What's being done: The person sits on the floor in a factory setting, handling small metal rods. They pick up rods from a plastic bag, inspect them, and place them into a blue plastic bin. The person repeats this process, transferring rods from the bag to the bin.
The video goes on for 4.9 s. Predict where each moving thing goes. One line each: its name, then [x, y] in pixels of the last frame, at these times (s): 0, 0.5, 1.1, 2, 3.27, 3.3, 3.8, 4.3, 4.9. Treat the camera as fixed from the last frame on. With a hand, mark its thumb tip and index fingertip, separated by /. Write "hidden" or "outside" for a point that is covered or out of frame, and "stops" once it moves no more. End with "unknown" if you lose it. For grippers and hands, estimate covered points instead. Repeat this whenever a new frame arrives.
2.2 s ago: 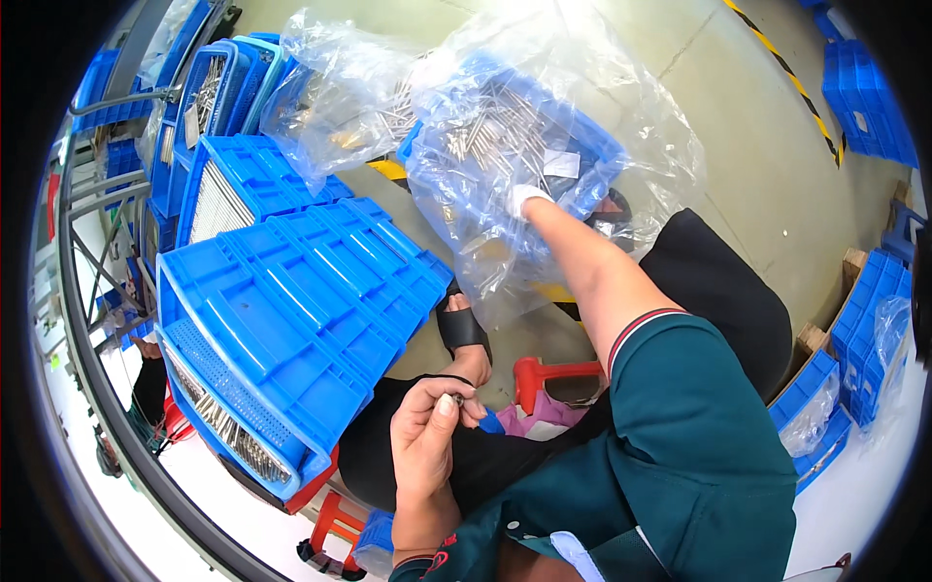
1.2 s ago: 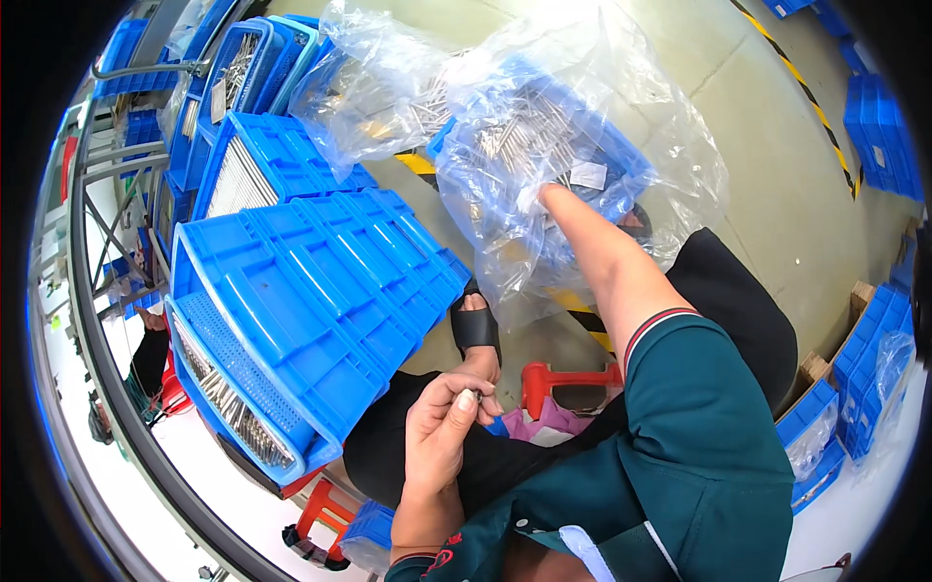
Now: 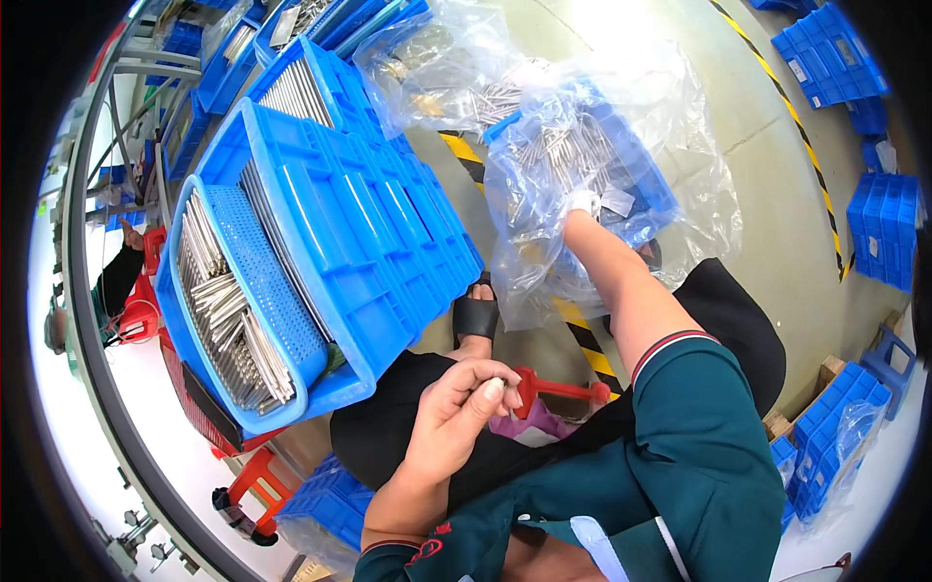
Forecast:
bundle of metal rods: hidden [594, 210] [529, 363] [509, 331] [514, 342] [514, 340] [513, 359] [512, 386] [516, 383]
small metal gauge pin: hidden hidden [472, 380] [482, 357] [480, 354] [473, 353] [486, 359] hidden hidden
left hand: [495, 385]/[510, 381] [476, 392]/[496, 387] [451, 387]/[471, 370] [466, 360]/[477, 345] [466, 361]/[471, 347] [458, 362]/[464, 347] [478, 368]/[478, 349] [462, 368]/[467, 348] [483, 375]/[485, 358]
right hand: [571, 217]/[578, 209] [611, 212]/[610, 209] [537, 393]/[544, 384] [521, 361]/[531, 336] [514, 363]/[531, 338] [516, 362]/[533, 337] [517, 380]/[531, 353] [511, 399]/[543, 390] [507, 399]/[541, 371]

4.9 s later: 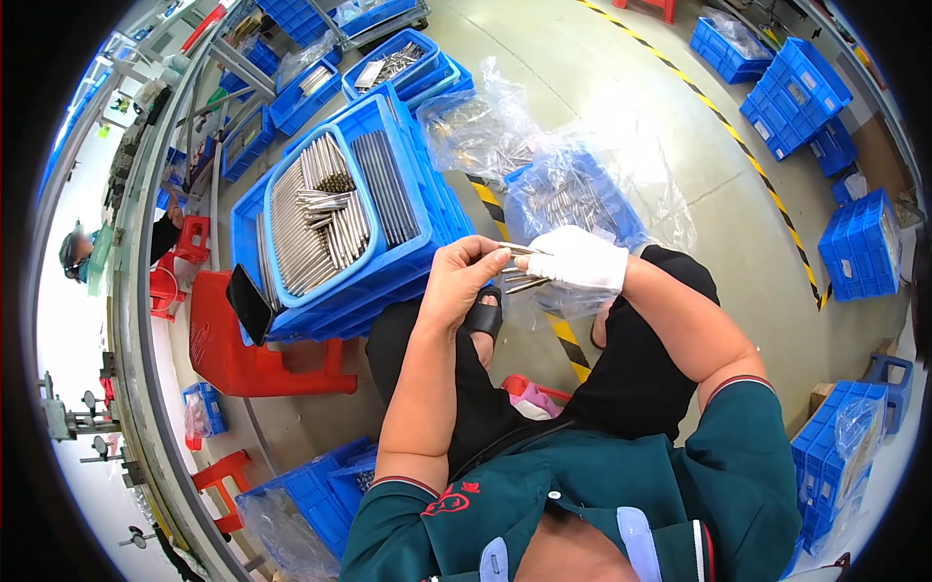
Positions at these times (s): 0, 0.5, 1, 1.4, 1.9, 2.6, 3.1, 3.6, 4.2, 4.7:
bundle of metal rods: [524, 268] [522, 273] [524, 261] [538, 308] [530, 217] [511, 236] [510, 268] [516, 226] stops
left hand: [504, 253]/[505, 251] [499, 251]/[503, 249] [475, 225]/[485, 228] [548, 245]/[553, 255] [515, 214]/[533, 193] [483, 201]/[487, 211] [505, 216]/[501, 224] [467, 211]/[482, 225] [484, 224]/[495, 235] [490, 231]/[498, 234]
right hand: [518, 265]/[542, 274] [516, 272]/[542, 280] [521, 269]/[538, 277] [511, 307]/[515, 310] [511, 191]/[514, 190] [517, 213]/[519, 235] [500, 265]/[499, 282] [522, 238]/[520, 253] [531, 237]/[539, 234] [530, 240]/[537, 236]

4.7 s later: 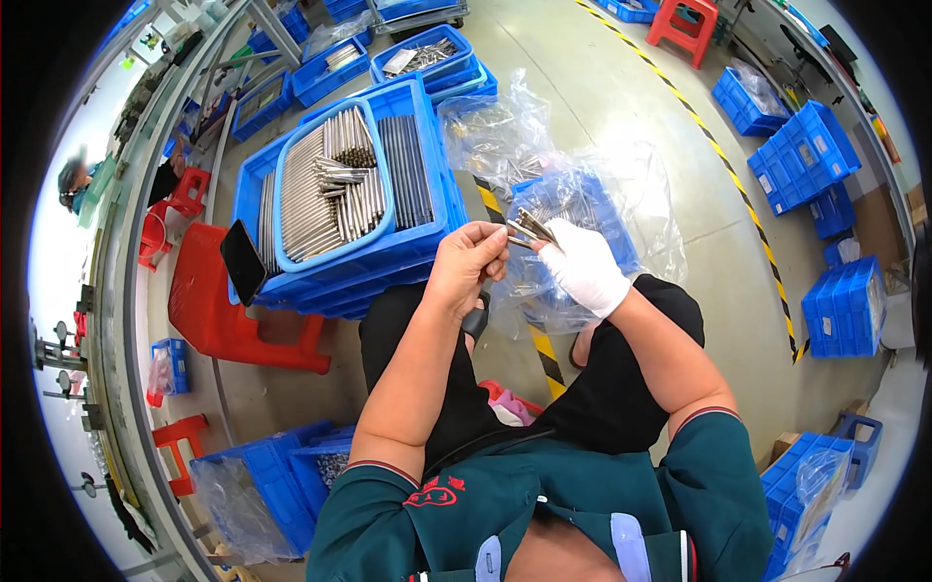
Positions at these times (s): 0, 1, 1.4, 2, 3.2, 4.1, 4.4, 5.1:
bundle of metal rods: [534, 231] [535, 240] [533, 246] [531, 253] [531, 250] [527, 259] [529, 265] [526, 273]
left hand: [502, 231]/[508, 235] [500, 232]/[507, 241] [504, 240]/[504, 249] [503, 234]/[505, 238] [508, 240]/[514, 242] [505, 242]/[507, 240] stops
right hand: [539, 246]/[545, 244] [538, 256]/[543, 262] [538, 261]/[541, 267] [534, 258]/[541, 275] [532, 257]/[541, 263] [526, 264]/[538, 275] [527, 267]/[539, 277] [525, 279]/[539, 285]

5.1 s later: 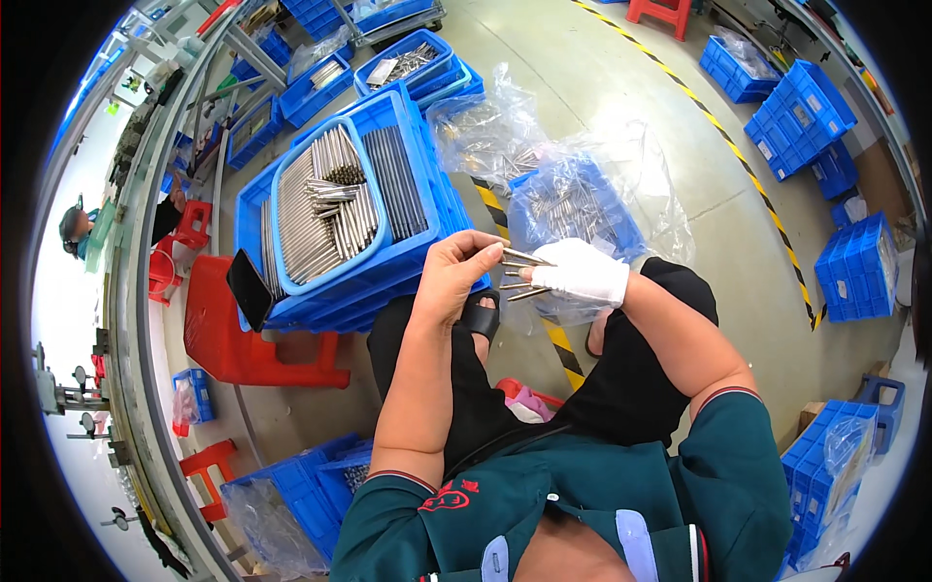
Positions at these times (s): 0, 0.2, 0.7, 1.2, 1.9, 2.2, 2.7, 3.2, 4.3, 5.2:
bundle of metal rods: [526, 271] [525, 271] [524, 271] [523, 270] [521, 275] [529, 245] [440, 201] [349, 171] [331, 181] [337, 179]
left hand: [499, 247]/[503, 243] [499, 250]/[503, 243] [498, 247]/[505, 240] [491, 241]/[505, 238] [508, 246]/[510, 246] [488, 232]/[492, 238] [517, 256]/[511, 264] [507, 259]/[502, 260] [500, 260]/[496, 263] [511, 257]/[505, 260]
right hand: [524, 277]/[541, 281] [524, 277]/[542, 283] [524, 275]/[539, 280] [523, 277]/[537, 286] [519, 275]/[535, 285] [542, 243]/[543, 255] [462, 212]/[476, 213] [382, 152]/[391, 147] [354, 162]/[360, 160] [351, 162]/[342, 162]

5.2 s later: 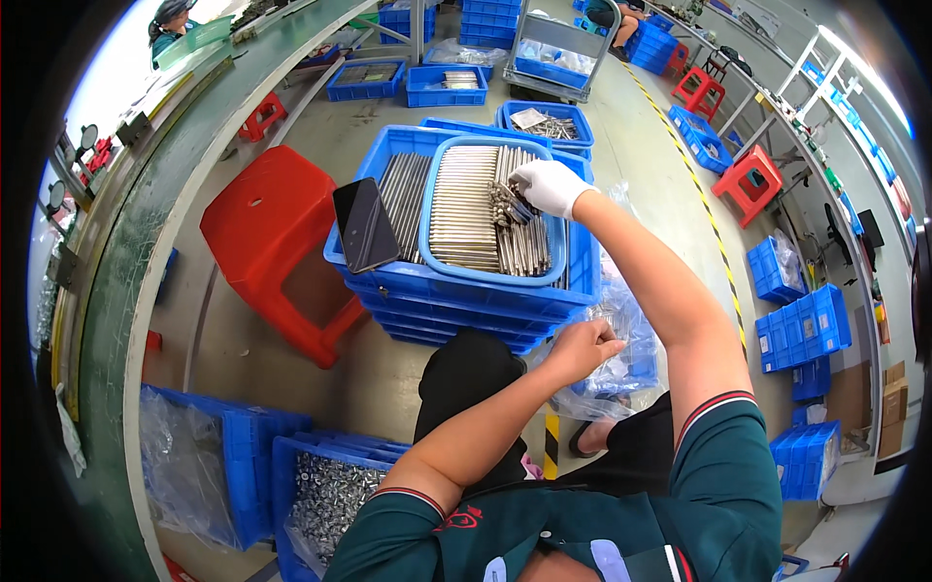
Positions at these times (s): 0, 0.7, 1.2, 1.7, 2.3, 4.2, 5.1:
left hand: [621, 346]/[607, 346] [622, 353]/[611, 351] [620, 351]/[607, 350] [610, 356]/[602, 353] [623, 362]/[619, 363] [616, 367]/[611, 367] [623, 373]/[619, 373]
right hand: [527, 190]/[514, 182] [559, 209]/[545, 205] [546, 217]/[540, 217] [615, 223]/[608, 221] [620, 371]/[619, 370] [600, 330]/[599, 331] [594, 367]/[595, 366]

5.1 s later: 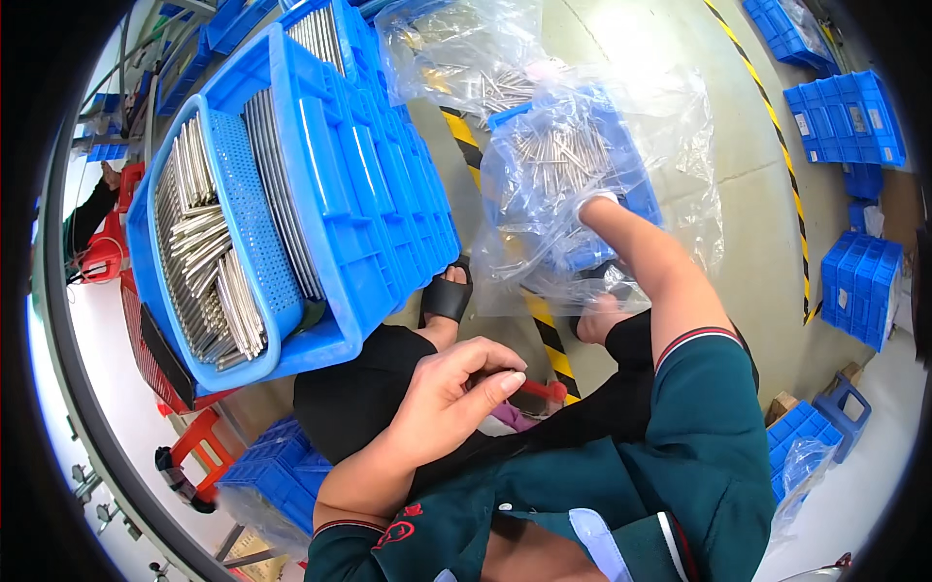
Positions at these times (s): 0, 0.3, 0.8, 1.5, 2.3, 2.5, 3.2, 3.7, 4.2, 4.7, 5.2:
bundle of metal rods: hidden hidden hidden [582, 235] [509, 323] [502, 323] [508, 322] [511, 337] [505, 346] [506, 332] [505, 337]
small metal gauge pin: [521, 371] [514, 377] [505, 382] [470, 338] [472, 329] [468, 329] [469, 327] [461, 335] [458, 342] [454, 334] [442, 320]
left hand: [517, 381]/[518, 370] [510, 387]/[512, 375] [504, 392]/[503, 379] [459, 348]/[470, 333] [459, 329]/[458, 320] [456, 331]/[455, 319] [459, 328]/[468, 320] [446, 331]/[455, 331] [444, 339]/[452, 335] [445, 335]/[468, 326] [437, 333]/[449, 320]
right hand: [575, 209]/[579, 203] [572, 232]/[570, 224] [572, 226]/[573, 222] [589, 257]/[599, 258] [512, 350]/[537, 327] [509, 349]/[535, 326] [513, 348]/[533, 324] [515, 369]/[533, 346] [511, 376]/[526, 354] [508, 362]/[521, 340] [507, 360]/[527, 347]

